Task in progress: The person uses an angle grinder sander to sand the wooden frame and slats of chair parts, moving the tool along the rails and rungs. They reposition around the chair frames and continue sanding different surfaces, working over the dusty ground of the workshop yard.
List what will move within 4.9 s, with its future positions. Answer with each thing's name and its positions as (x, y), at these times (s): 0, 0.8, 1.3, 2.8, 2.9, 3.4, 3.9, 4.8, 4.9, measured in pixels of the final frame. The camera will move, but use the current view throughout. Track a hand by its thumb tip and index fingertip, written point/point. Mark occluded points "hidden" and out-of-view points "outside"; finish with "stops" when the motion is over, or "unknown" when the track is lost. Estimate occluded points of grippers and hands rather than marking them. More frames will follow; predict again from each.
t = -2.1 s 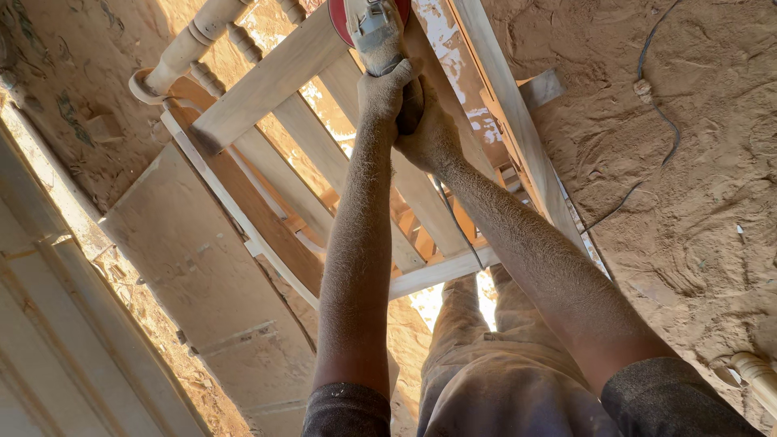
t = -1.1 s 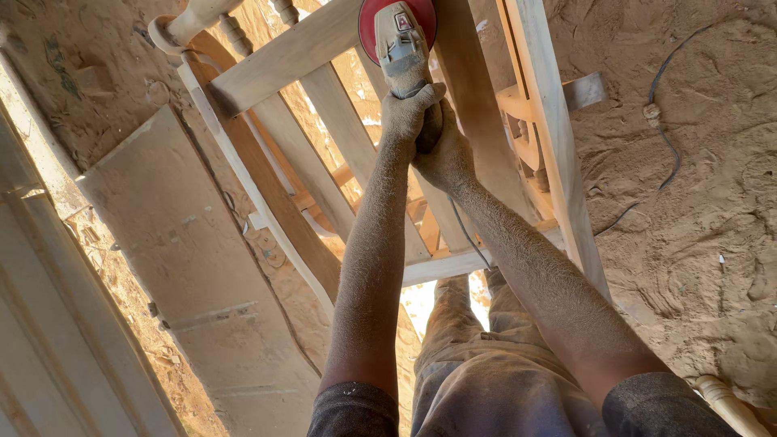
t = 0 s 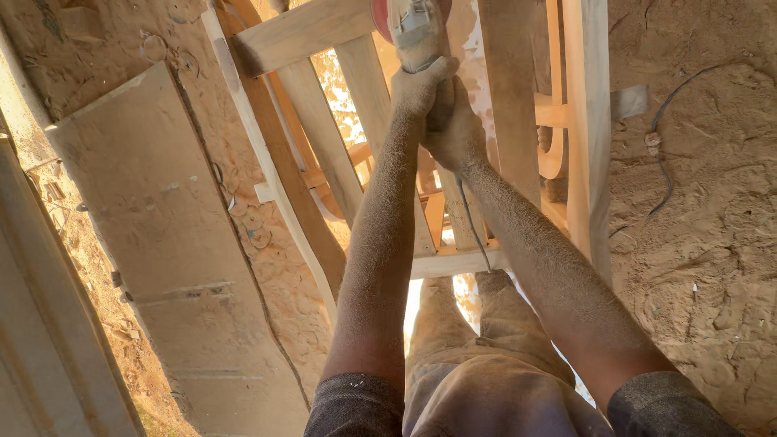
angle grinder with red sanding disc: (419, 34) (306, 57) (311, 50) (313, 38) (312, 39) (325, 51) (409, 41) (422, 53) (456, 43)
left hand: (449, 58)/(441, 60) (327, 44)/(339, 48) (329, 33)/(338, 41) (329, 17)/(339, 27) (330, 20)/(340, 29) (358, 46)/(365, 56) (448, 63)/(438, 69) (458, 89)/(447, 89) (487, 85)/(473, 82)
right hand: (419, 129)/(455, 76) (327, 119)/(342, 49) (341, 113)/(349, 38) (352, 104)/(351, 25) (353, 106)/(352, 27) (366, 128)/(369, 54) (422, 136)/(442, 77) (417, 150)/(443, 98) (434, 143)/(464, 93)

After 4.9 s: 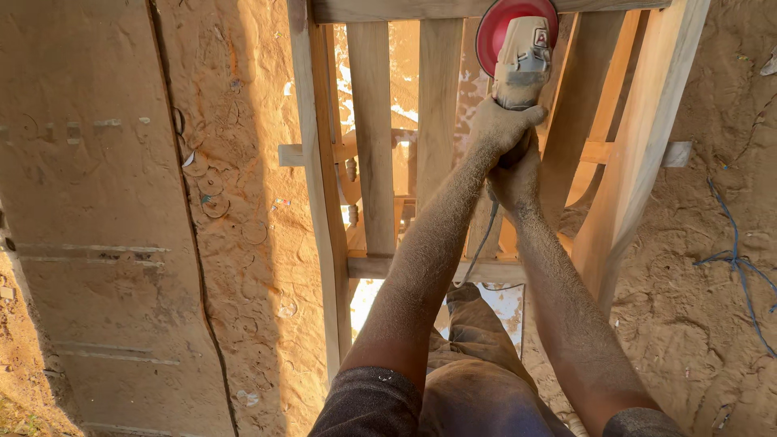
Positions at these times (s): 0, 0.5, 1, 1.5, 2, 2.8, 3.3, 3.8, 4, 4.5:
angle grinder with red sanding disc: (522, 66) (402, 53) (483, 34) (473, 34) (400, 40) (475, 45) (395, 58) (526, 104) (540, 106) (536, 97)
left hand: (539, 113)/(517, 106) (437, 87)/(424, 90) (509, 79)/(488, 75) (499, 78)/(477, 74) (433, 72)/(423, 74) (498, 89)/(478, 85) (425, 93)/(415, 94) (533, 152)/(512, 141) (544, 152)/(523, 141) (546, 145)/(522, 134)
right hand: (475, 154)/(516, 114) (397, 136)/(432, 88) (447, 128)/(488, 81) (438, 128)/(479, 80) (393, 132)/(436, 73) (441, 140)/(490, 91) (390, 150)/(434, 94) (482, 171)/(517, 147) (481, 175)/(532, 151) (477, 171)/(534, 146)

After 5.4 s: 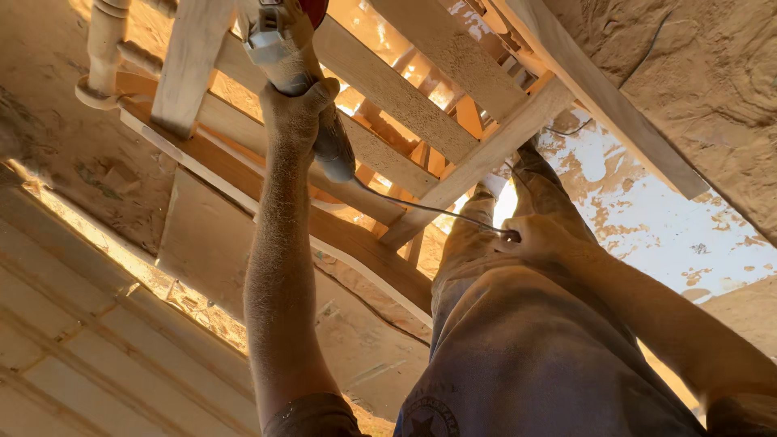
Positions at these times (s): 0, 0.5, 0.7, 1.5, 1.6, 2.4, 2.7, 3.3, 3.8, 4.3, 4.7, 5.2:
angle grinder with red sanding disc: (285, 55) (439, 122) (460, 122) (448, 130) (441, 125) (324, 55) (429, 121) (312, 23) (454, 122) (382, 57) (301, 12) (337, 47)
black power cord: (443, 212) (483, 259) (486, 258) (484, 255) (484, 254) (466, 237) (472, 251) (464, 228) (476, 249) (464, 237) (458, 224) (465, 233)
left hand: (335, 87)/(317, 78) (433, 163)/(418, 137) (451, 164)/(435, 139) (436, 175)/(424, 145) (434, 169)/(420, 142) (352, 99)/(341, 89) (419, 162)/(407, 136) (345, 74)/(333, 63) (442, 166)/(426, 136) (390, 106)/(376, 86) (335, 57)/(326, 51) (360, 93)/(351, 81)
right hand: (498, 248)/(506, 239) (550, 273)/(552, 265) (549, 273)/(550, 265) (537, 269)/(540, 263) (537, 267)/(540, 261) (536, 258)/(541, 255) (537, 262)/(539, 254) (537, 255)/(542, 255) (540, 261)/(542, 253) (536, 258)/(541, 256) (535, 253)/(542, 255) (538, 248)/(544, 251)

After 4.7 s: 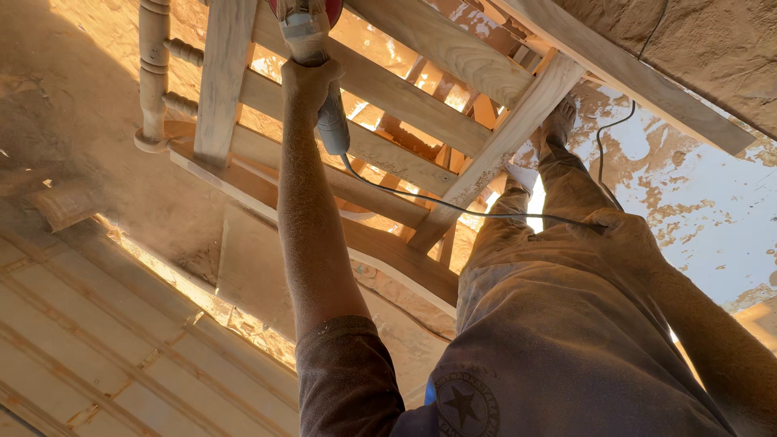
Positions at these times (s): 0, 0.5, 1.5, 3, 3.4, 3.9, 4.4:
angle grinder with red sanding disc: (306, 34) (342, 60) (445, 109) (445, 145) (434, 160) (370, 123) (382, 124)
black power cord: (486, 215) (494, 224) (511, 230) (507, 246) (506, 238) (489, 240) (494, 240)
left hand: (341, 69)/(333, 65) (368, 97)/(359, 89) (443, 149)/(426, 123) (444, 186)/(427, 166) (434, 198)/(417, 173) (386, 157)/(372, 145) (396, 160)/(380, 148)

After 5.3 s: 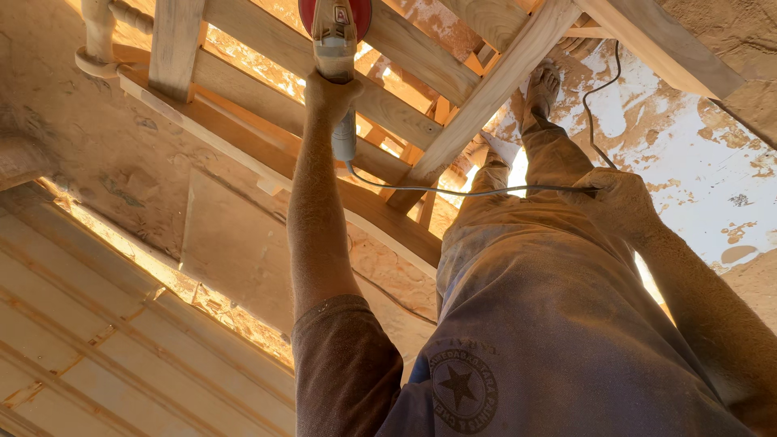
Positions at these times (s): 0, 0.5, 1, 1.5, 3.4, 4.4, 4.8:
angle grinder with red sanding disc: (335, 46) (388, 75) (344, 16) (317, 2) (413, 128) (310, 22) (289, 7)
black power cord: (486, 192) (513, 194) (514, 173) (514, 159) (372, 19) stops
left hand: (356, 84)/(345, 77) (403, 112)/(385, 99) (370, 52)/(354, 43) outside (457, 129)/(440, 132) outside/(341, 18) outside
right hand: (561, 197)/(571, 199) (592, 181)/(598, 180) (610, 169)/(617, 170) (614, 164)/(621, 166) (557, 402)/outside (374, 56)/(345, 2) (345, 32)/outside

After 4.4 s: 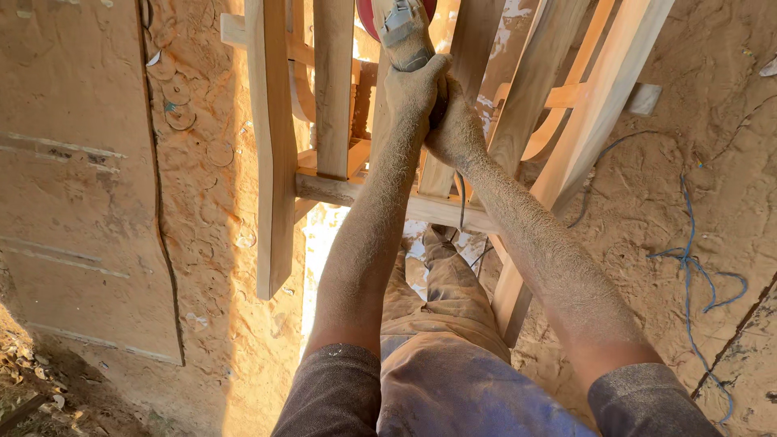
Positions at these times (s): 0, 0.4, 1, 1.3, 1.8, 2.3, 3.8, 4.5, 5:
angle grinder with red sanding disc: (407, 36) (410, 5) (441, 10) (430, 46) (426, 135) (433, 120) (453, 121) (435, 132) (434, 123)
left hand: (447, 57)/(420, 63) outside/(420, 3) (483, 4)/(446, 20) (469, 58)/(438, 65) (464, 146)/(441, 151) (469, 126)/(447, 133) (488, 127)/(469, 136) (472, 142)/(453, 147) (467, 138)/(445, 143)
right hand: (407, 117)/(436, 67) (411, 75)/(446, 10) (445, 72)/(465, 26) (441, 125)/(467, 74) (451, 195)/(468, 153) (460, 177)/(473, 134) (482, 178)/(493, 138) (471, 192)/(481, 147) (460, 189)/(476, 149)

